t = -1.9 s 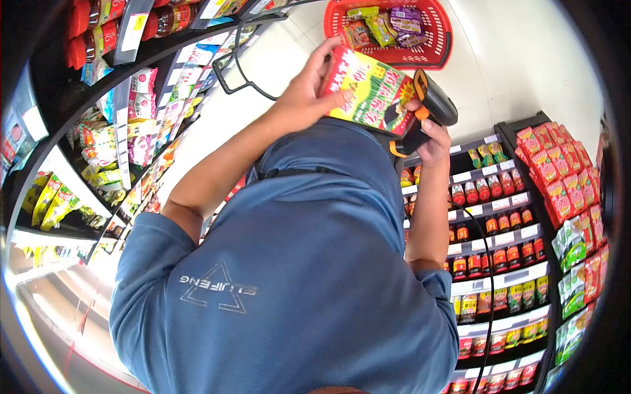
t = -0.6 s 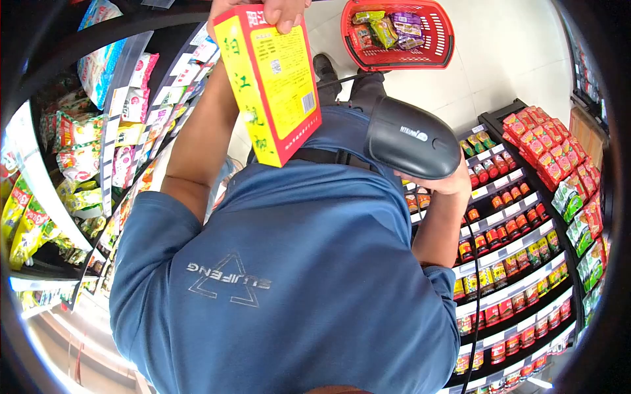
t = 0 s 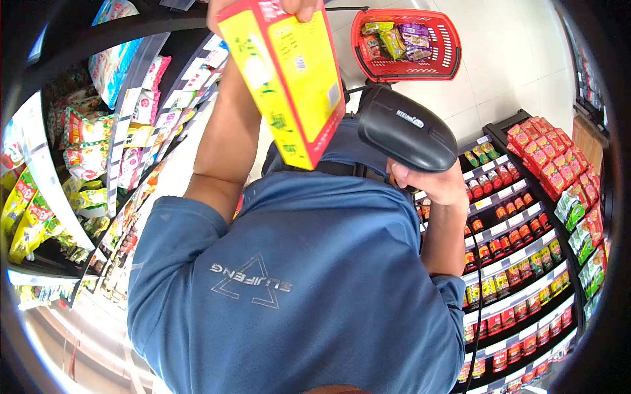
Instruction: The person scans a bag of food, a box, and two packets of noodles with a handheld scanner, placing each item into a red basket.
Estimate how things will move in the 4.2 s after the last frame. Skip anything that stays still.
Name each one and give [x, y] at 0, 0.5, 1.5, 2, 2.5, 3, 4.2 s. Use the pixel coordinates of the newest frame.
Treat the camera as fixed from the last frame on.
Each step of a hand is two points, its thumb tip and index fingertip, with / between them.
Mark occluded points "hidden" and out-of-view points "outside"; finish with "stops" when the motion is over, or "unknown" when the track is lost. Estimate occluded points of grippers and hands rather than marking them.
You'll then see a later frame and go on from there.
red and yellow food box: [284, 81] [358, 70] [305, 15] [300, 0] outside hidden hidden
black handheld barcode scanner: [406, 128] [384, 120] [404, 102] [404, 114] [406, 113] [406, 111] [418, 106]
left hand: outside/[282, 11] [338, 15]/[346, 46] [311, 13]/outside outside outside outside [375, 57]/[376, 48]
right hand: [394, 175]/[397, 124] [381, 152]/[385, 96] [395, 122]/[397, 106] [399, 128]/[399, 120] [402, 126]/[402, 119] [403, 123]/[403, 117] [416, 113]/[417, 108]

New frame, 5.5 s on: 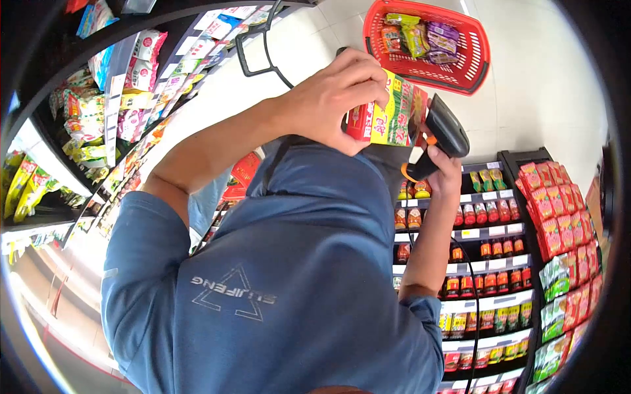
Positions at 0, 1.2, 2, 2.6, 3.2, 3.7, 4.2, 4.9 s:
red and yellow food box: [388, 110] [366, 85] [192, 86] [189, 96] [328, 84] [325, 87] outside outside
black handheld barcode scanner: [446, 126] [335, 182] [287, 210] [263, 210] [273, 206] [331, 149] [390, 137] [377, 125]
left hand: [360, 131]/[383, 104] [265, 55]/[289, 62] [46, 127]/[69, 133] [33, 141]/[60, 151] [206, 43]/[237, 56] [290, 93]/[299, 56] [263, 9]/outside outside
right hand: [430, 150]/[433, 120] [318, 191]/[352, 149] [273, 247]/[286, 216] [249, 259]/[261, 200] [263, 234]/[272, 156] [322, 185]/[336, 116] [366, 164]/[385, 122] [361, 147]/[375, 116]

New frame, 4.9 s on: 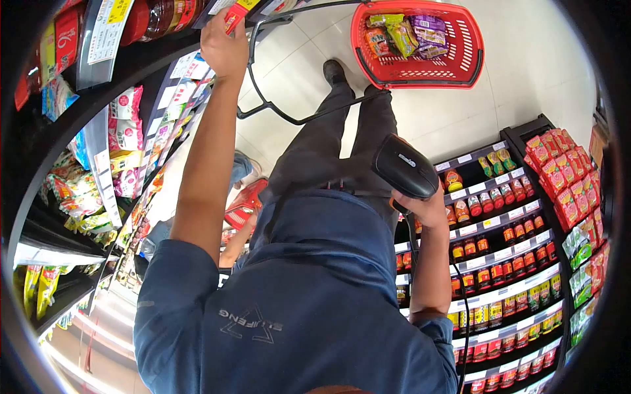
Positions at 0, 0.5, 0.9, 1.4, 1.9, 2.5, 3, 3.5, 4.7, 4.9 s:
red and yellow food box: [242, 10] [256, 9] [259, 8] [253, 2] [250, 2] hidden hidden hidden hidden hidden
black handheld barcode scanner: [405, 166] [400, 162] [406, 159] [416, 153] [417, 143] [421, 126] [443, 165] [429, 133] [413, 193] [406, 194]
left hand: [243, 18]/[228, 10] [250, 20]/[240, 14] [254, 20]/[246, 14] [248, 12]/[240, 4] [250, 10]/[238, 1] [345, 90]/[340, 83] [298, 72]/[296, 71] [285, 95]/[283, 92] [243, 107]/[243, 99] [250, 120]/[249, 113]
right hand: [393, 195]/[400, 155] [391, 190]/[395, 148] [398, 185]/[403, 144] [408, 175]/[413, 145] [412, 168]/[414, 135] [416, 146]/[417, 139] [431, 171]/[434, 175] [420, 148]/[425, 149] [398, 199]/[406, 201] [395, 198]/[400, 200]

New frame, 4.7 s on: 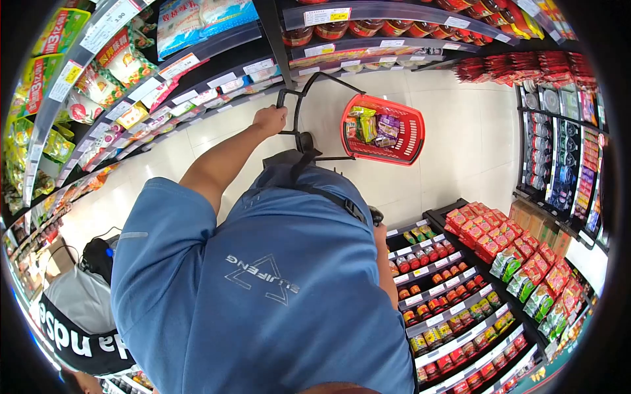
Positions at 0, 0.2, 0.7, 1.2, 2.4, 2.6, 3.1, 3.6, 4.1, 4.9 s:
black handheld barcode scanner: [376, 215] [367, 220] [324, 236] [304, 225] [203, 215] [195, 214] [172, 217] [169, 222] [160, 222] [140, 218]
red shopping basket with black pull handle: [383, 130] [382, 132] [377, 141] [371, 143] [298, 159] [293, 158] [284, 158] [267, 161] [243, 164] [228, 168]
left hand: [283, 119]/[284, 114] [283, 130]/[281, 126] [277, 170]/[275, 154] [273, 164]/[279, 157] [191, 200]/[197, 186] [187, 200]/[193, 185] [177, 200]/[183, 187] [166, 204]/[172, 191] [147, 206]/[151, 193] [138, 209]/[143, 196]
right hand: [365, 219]/[369, 222] [359, 223]/[361, 226] [316, 238]/[318, 242] [293, 223]/[294, 228] [192, 214]/[200, 217] [184, 212]/[192, 216] [161, 213]/[169, 217] [158, 219]/[167, 222] [150, 219]/[159, 224] [132, 216]/[142, 218]

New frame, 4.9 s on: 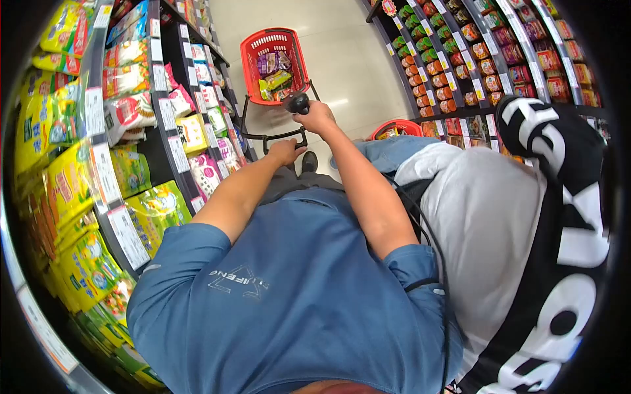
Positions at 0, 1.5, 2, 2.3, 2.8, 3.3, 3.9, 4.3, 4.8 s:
black handheld barcode scanner: [297, 103] [302, 248] [328, 282] [342, 290] [357, 306] [365, 332] [359, 353] [356, 366] [360, 364]
red shopping basket with black pull handle: [274, 66] [308, 192] [327, 222] [334, 241] [337, 284] [347, 316] [359, 338] [367, 361] [369, 359]
left hand: [306, 149]/[293, 147] [334, 242]/[331, 230] [352, 265]/[348, 256] [361, 282]/[353, 274] [376, 313]/[366, 306] [384, 324]/[378, 319] [379, 336]/[375, 335] [378, 356]/[374, 357] [391, 358]/[392, 355]
right hand: [294, 117]/[303, 111] [306, 262]/[312, 249] [333, 293]/[336, 279] [347, 299]/[350, 287] [360, 315]/[363, 304] [370, 334]/[368, 330] [364, 353]/[362, 350] [361, 365]/[360, 363] [366, 362]/[366, 360]

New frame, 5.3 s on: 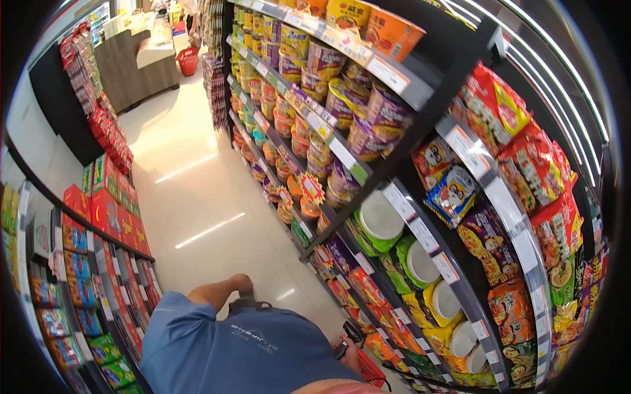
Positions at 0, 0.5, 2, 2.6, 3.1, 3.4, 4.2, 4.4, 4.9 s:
black handheld barcode scanner: [353, 333] [310, 314] [253, 233] [237, 178] [230, 151] [218, 136] [213, 161] [230, 218] [229, 259]
red shopping basket with black pull handle: [369, 369] [349, 349] [274, 256] [250, 198] [223, 171] [213, 158] [232, 202] [230, 200] [233, 205]
left hand: [249, 289]/[246, 287] [210, 247]/[205, 251] [176, 173]/[175, 177] [170, 156]/[169, 161] [189, 137]/[188, 141] [199, 144]/[201, 148] [192, 157]/[194, 155] [186, 150]/[184, 154] [187, 163]/[187, 166]
right hand: [343, 337]/[341, 338] [307, 291]/[307, 290] [244, 238]/[245, 240] [230, 181]/[231, 185] [223, 154]/[225, 157] [211, 140]/[214, 143] [206, 166]/[211, 169] [223, 221]/[228, 227] [221, 262]/[223, 268]

